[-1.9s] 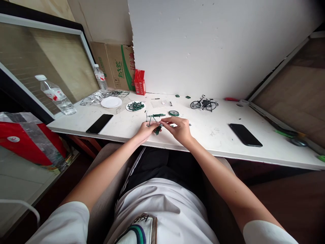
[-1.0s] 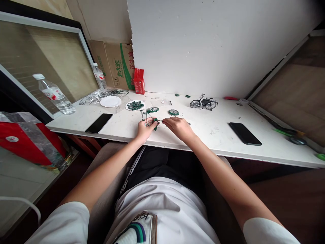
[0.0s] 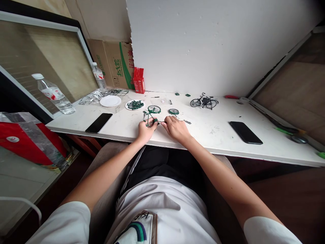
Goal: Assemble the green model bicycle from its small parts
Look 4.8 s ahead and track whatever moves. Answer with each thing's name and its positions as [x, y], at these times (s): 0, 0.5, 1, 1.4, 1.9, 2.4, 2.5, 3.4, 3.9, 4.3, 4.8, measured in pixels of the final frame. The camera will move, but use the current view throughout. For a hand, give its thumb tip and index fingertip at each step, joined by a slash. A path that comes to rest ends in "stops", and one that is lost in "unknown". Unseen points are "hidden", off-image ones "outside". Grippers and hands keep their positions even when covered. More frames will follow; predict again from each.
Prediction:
right hand: [161, 123]/[166, 123] [163, 121]/[164, 122] [163, 123]/[164, 124] [162, 123]/[163, 123] [162, 124]/[165, 126] [163, 119]/[163, 129] [161, 122]/[163, 125] [162, 123]/[163, 129] [161, 123]/[163, 124] [161, 124]/[162, 126] [160, 121]/[160, 127]

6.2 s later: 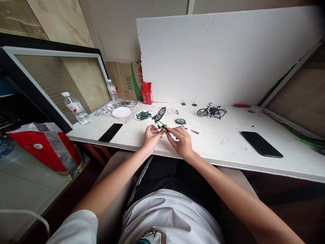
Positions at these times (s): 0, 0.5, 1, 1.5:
green model bicycle frame: [159, 121] [166, 122] [161, 122] [160, 122]
left hand: [164, 128]/[157, 127] [168, 129]/[167, 125] [164, 128]/[164, 125] [162, 127]/[162, 125]
right hand: [167, 134]/[164, 128] [169, 133]/[166, 132] stops

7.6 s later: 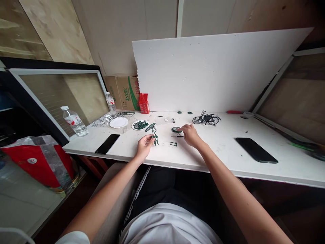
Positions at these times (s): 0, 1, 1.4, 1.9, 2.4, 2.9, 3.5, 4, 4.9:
green model bicycle frame: [153, 133] [145, 129] [146, 131] [148, 131] [148, 131] [148, 132] [148, 132] [148, 132] [165, 134]
loose green model wheel: [176, 129] [176, 129] [176, 129] [176, 129] [177, 130] [179, 134] [184, 131] [186, 135] hidden
left hand: [155, 138]/[153, 136] [149, 135]/[147, 132] [149, 136]/[146, 133] [151, 138]/[148, 134] [151, 138]/[149, 134] [152, 138]/[149, 135] [151, 138]/[148, 135] [151, 139]/[148, 135] [164, 142]/[165, 137]
right hand: [185, 134]/[177, 131] [191, 132]/[186, 126] [195, 130]/[192, 123] [188, 135]/[186, 131] [176, 137]/[179, 125] [177, 138]/[178, 130] [186, 128]/[186, 128] [190, 132]/[192, 131] [178, 136]/[175, 137]

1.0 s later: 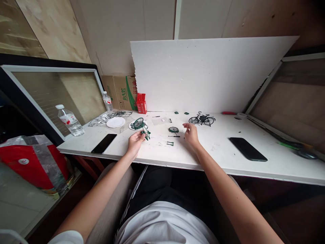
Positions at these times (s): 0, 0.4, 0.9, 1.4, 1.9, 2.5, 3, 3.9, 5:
green model bicycle frame: [143, 129] [143, 130] [145, 131] [145, 131] [145, 131] [145, 132] [145, 132] [162, 134] [160, 134]
loose green model wheel: [174, 129] [174, 129] [174, 129] [174, 130] [175, 133] [181, 131] [183, 135] hidden [185, 134]
left hand: [146, 134]/[144, 132] [146, 136]/[143, 132] [148, 137]/[145, 133] [148, 137]/[146, 134] [149, 138]/[146, 134] [148, 138]/[146, 134] [148, 138]/[146, 134] [160, 141]/[162, 136] [160, 141]/[160, 134]
right hand: [187, 132]/[183, 126] [191, 129]/[189, 123] [184, 135]/[183, 130] [172, 137]/[176, 125] [174, 138]/[175, 130] [183, 128]/[183, 127] [187, 132]/[188, 131] [175, 136]/[172, 137] [162, 133]/[164, 133]

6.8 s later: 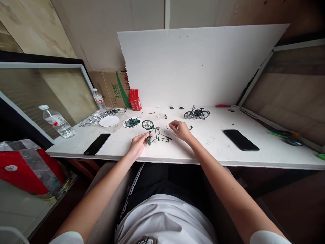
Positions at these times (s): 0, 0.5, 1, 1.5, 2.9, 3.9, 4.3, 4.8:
right hand: [169, 125]/[169, 128] [171, 140]/[169, 138] [168, 140]/[167, 138] [167, 141]/[167, 140] [174, 127]/[170, 126] [173, 128]/[170, 126] [171, 128]/[168, 130] [169, 126]/[168, 127]

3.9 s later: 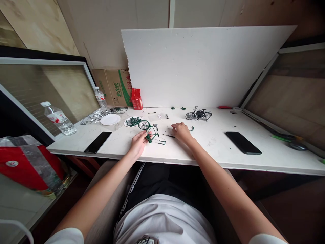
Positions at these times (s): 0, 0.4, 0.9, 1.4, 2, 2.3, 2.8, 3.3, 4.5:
left hand: [148, 132]/[146, 132] [148, 132]/[146, 132] [149, 132]/[148, 131] [151, 134]/[151, 131] [152, 135]/[151, 132] stops
right hand: [174, 128]/[172, 126] [172, 128]/[170, 130] [171, 126]/[169, 127] [152, 130]/[153, 134] [152, 132]/[153, 136] stops

